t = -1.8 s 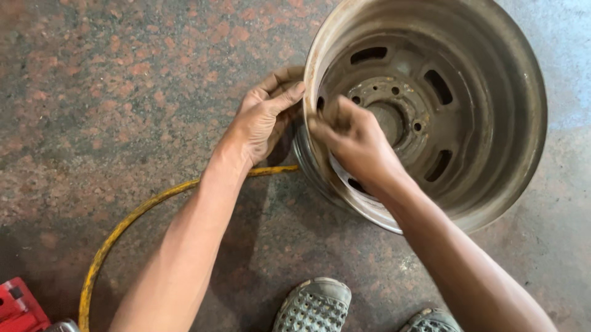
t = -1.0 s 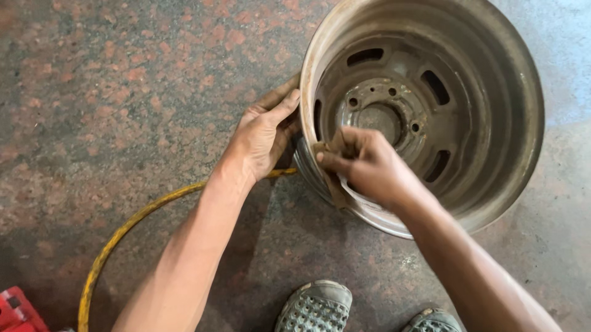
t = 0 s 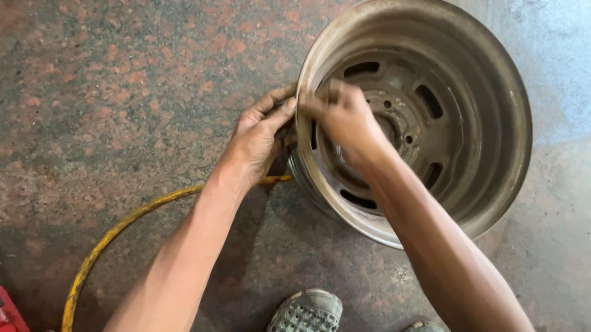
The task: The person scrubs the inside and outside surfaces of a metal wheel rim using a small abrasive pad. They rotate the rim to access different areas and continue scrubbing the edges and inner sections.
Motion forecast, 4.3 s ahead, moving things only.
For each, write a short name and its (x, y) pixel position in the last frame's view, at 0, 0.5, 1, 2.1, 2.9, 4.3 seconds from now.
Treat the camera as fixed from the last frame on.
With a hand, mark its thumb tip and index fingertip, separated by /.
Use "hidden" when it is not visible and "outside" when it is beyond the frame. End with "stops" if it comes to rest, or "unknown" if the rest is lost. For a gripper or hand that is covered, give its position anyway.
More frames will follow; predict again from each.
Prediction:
metal wheel rim: (410, 124) (412, 125) (415, 123) (408, 127) (422, 115) (418, 116)
small brown abrasive pad: (306, 124) (311, 89) (310, 99) (329, 199) (411, 172) (310, 119)
left hand: (295, 104)/(301, 89) (296, 105)/(303, 91) (297, 104)/(303, 89) (297, 67)/(302, 87) (307, 142)/(323, 161) (294, 106)/(303, 94)
right hand: (304, 106)/(308, 111) (309, 76)/(310, 80) (308, 81)/(306, 87) (322, 180)/(326, 180) (418, 175)/(412, 168) (312, 97)/(314, 107)

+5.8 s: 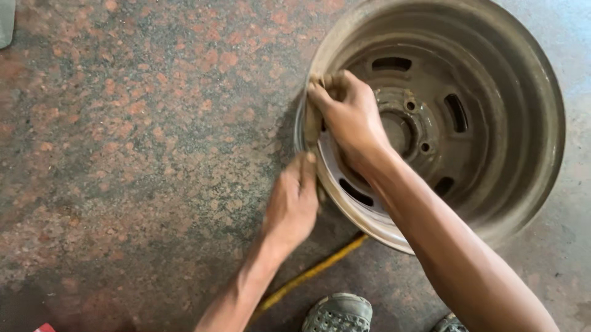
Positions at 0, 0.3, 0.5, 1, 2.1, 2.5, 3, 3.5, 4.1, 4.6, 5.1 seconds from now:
metal wheel rim: (429, 124) (439, 135) (438, 133) (431, 134) (434, 144) (431, 147) (431, 143) (420, 146) (425, 151) (425, 147) (427, 153)
small brown abrasive pad: (313, 113) (325, 158) (326, 83) (313, 136) (324, 170) (328, 193) (320, 173) (318, 186) (317, 181) (312, 177) (318, 112)
left hand: (309, 157)/(324, 175) (308, 176)/(328, 183) (295, 123)/(307, 118) (296, 108)/(309, 96) (302, 128)/(317, 149) (307, 112)/(319, 116) (303, 114)/(315, 122) (301, 118)/(312, 125) stops
right hand: (310, 88)/(315, 94) (325, 134)/(327, 146) (327, 72)/(330, 83) (314, 101)/(317, 105) (320, 135)/(328, 142) (313, 153)/(322, 159) (314, 157)/(326, 162) (312, 174)/(322, 176) (310, 162)/(322, 165) (308, 139)/(316, 144) (317, 104)/(320, 112)

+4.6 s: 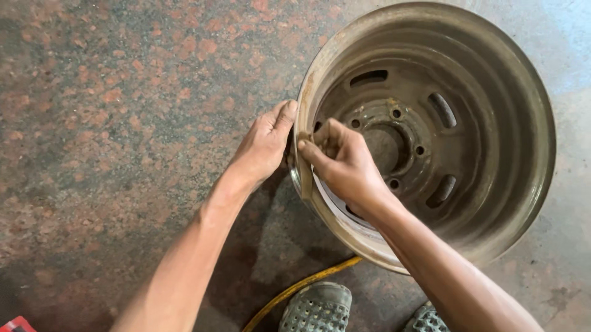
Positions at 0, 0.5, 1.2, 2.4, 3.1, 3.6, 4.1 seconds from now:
metal wheel rim: (420, 139) (422, 145) (425, 143) (425, 145) (416, 151) (422, 157) (415, 166)
small brown abrasive pad: (305, 168) (312, 100) (315, 98) (319, 97) (338, 55) (354, 46) (358, 54)
left hand: (294, 105)/(309, 109) (295, 108)/(307, 109) (292, 103)/(307, 104) (279, 77)/(310, 91) (286, 93)/(282, 86) (292, 113)/(293, 118) (288, 98)/(293, 117)
right hand: (301, 128)/(309, 133) (311, 91)/(314, 100) (327, 66)/(326, 71) (330, 71)/(330, 75) (345, 48)/(342, 62) (360, 43)/(352, 56) (366, 44)/(357, 62)

